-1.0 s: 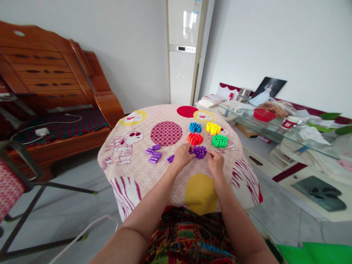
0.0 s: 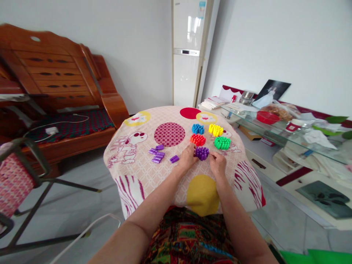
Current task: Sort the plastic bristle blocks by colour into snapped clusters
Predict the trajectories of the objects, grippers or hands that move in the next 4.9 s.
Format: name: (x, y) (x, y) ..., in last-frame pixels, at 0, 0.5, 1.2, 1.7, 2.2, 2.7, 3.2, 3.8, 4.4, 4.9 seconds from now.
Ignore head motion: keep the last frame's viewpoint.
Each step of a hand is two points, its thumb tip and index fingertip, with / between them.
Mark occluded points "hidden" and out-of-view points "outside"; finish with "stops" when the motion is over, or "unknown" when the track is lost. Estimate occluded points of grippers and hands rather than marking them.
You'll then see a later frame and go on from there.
purple block: (174, 159) (177, 158) (192, 150) (193, 149) hidden hidden hidden hidden hidden hidden
purple block: (159, 147) (159, 147) (159, 147) (159, 147) (174, 150) (189, 152) (191, 153) hidden hidden hidden
purple block: (159, 155) (159, 155) (159, 155) (159, 155) (159, 155) (159, 155) (159, 155) (166, 153) (174, 150) (184, 155)
left hand: (195, 158)/(196, 150) (176, 160)/(178, 156) (191, 153)/(193, 152) (192, 154)/(194, 150) unknown

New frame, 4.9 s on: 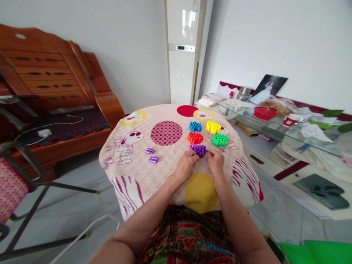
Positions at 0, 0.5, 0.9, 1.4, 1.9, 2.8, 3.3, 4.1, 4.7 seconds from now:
purple block: (181, 153) (192, 159) (193, 155) (195, 154) (198, 155) hidden hidden hidden hidden
purple block: (153, 160) (153, 160) (153, 160) (153, 160) (153, 160) (163, 155) (195, 156) hidden hidden
purple block: (150, 151) (150, 151) (150, 151) (150, 151) (150, 151) (150, 151) (150, 151) (167, 150) (179, 150)
left hand: (193, 163)/(199, 161) (192, 161)/(194, 160) (190, 158)/(192, 155) (194, 158)/(196, 155) (199, 160)/(198, 152) (165, 157)/(166, 154) (191, 158)/(196, 156) (155, 147)/(155, 144) (180, 151)/(181, 150)

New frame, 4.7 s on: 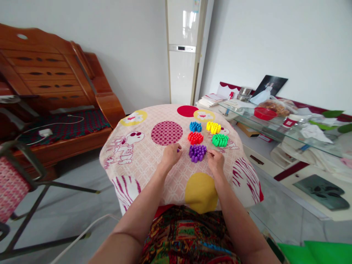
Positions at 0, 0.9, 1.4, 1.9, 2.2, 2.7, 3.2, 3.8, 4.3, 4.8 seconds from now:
purple block: (179, 150) (189, 148) (187, 161) (186, 162) (185, 156) (189, 156) (188, 155) (189, 154) hidden hidden
purple block cluster: (197, 153) (197, 153) (197, 153) (197, 153) (197, 153) (197, 153) (197, 153) (197, 153) (198, 147) (170, 142)
red block cluster: (195, 138) (195, 138) (195, 138) (195, 138) (195, 138) (195, 138) (195, 138) (195, 138) (195, 138) (180, 137)
green block cluster: (220, 140) (220, 140) (220, 140) (220, 140) (220, 140) (220, 140) (220, 140) (220, 140) (218, 141) (188, 144)
left hand: (180, 151)/(181, 150) (187, 147)/(192, 148) (183, 149)/(188, 147) (186, 160)/(187, 156) (183, 157)/(184, 155) (189, 161)/(188, 155) (189, 160)/(190, 150) (189, 159)/(191, 147) (206, 163)/(209, 151) (173, 134)/(170, 126)
right hand: (209, 154)/(205, 152) (209, 154)/(204, 153) (209, 154)/(205, 153) (209, 153)/(205, 153) (209, 153)/(205, 153) (209, 153)/(205, 153) (209, 153)/(205, 153) (209, 154)/(205, 152) (224, 134)/(227, 133) (183, 133)/(185, 130)

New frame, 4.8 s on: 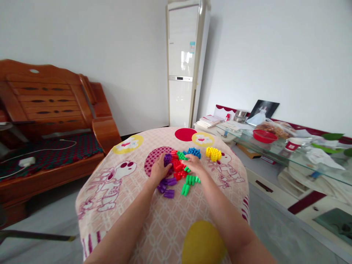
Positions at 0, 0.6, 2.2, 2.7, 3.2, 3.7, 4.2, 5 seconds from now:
red block cluster: (178, 167) (170, 172) hidden hidden hidden hidden hidden hidden
blue block cluster: (194, 153) (194, 153) (176, 174) hidden hidden hidden hidden hidden
yellow block cluster: (213, 154) (213, 154) (177, 163) hidden hidden hidden hidden hidden
pile of mixed-colour blocks: hidden hidden (173, 176) (167, 174) (168, 168) stops
left hand: (170, 164)/(167, 153) (163, 154)/(161, 151) unknown
right hand: (181, 162)/(183, 158) (217, 148)/(219, 150) (177, 159)/(180, 151) (166, 184)/(161, 171) (169, 161)/(165, 153) (167, 165)/(163, 159) (189, 194)/(190, 171) (197, 148)/(198, 146)

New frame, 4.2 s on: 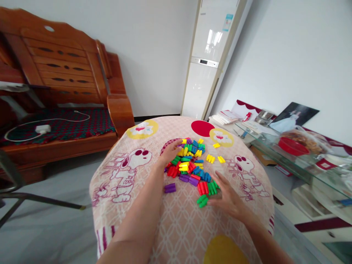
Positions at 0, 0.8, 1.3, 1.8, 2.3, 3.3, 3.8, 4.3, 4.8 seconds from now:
red block: hidden hidden hidden hidden hidden (227, 145) (236, 151) stops
left hand: (182, 148)/(185, 142) (173, 144)/(175, 140) (174, 144)/(176, 139) (174, 145)/(175, 141) (178, 161)/(180, 153) (171, 142)/(169, 141) (165, 146)/(166, 143) (179, 146)/(181, 144) (172, 164)/(173, 153)
right hand: (207, 199)/(210, 173) (217, 147)/(217, 145) (198, 146)/(196, 144) (207, 147)/(203, 145) (203, 150)/(201, 146) (228, 147)/(226, 149) (238, 152)/(239, 151) (210, 151)/(208, 146) (210, 152)/(208, 148)

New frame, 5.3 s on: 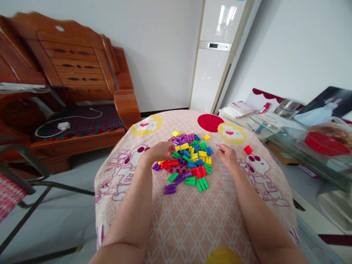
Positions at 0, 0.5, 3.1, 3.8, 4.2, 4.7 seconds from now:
red block: hidden hidden hidden hidden (187, 161) (192, 156)
left hand: (171, 159)/(175, 153) (175, 161)/(184, 151) (189, 142)/(187, 140) (191, 150)/(191, 149) (190, 154)/(191, 154) (193, 155)/(193, 153)
right hand: (217, 150)/(214, 145) (217, 150)/(214, 146) (254, 153)/(251, 148) (194, 163)/(200, 163) (192, 163)/(194, 163) (192, 159)/(194, 158)

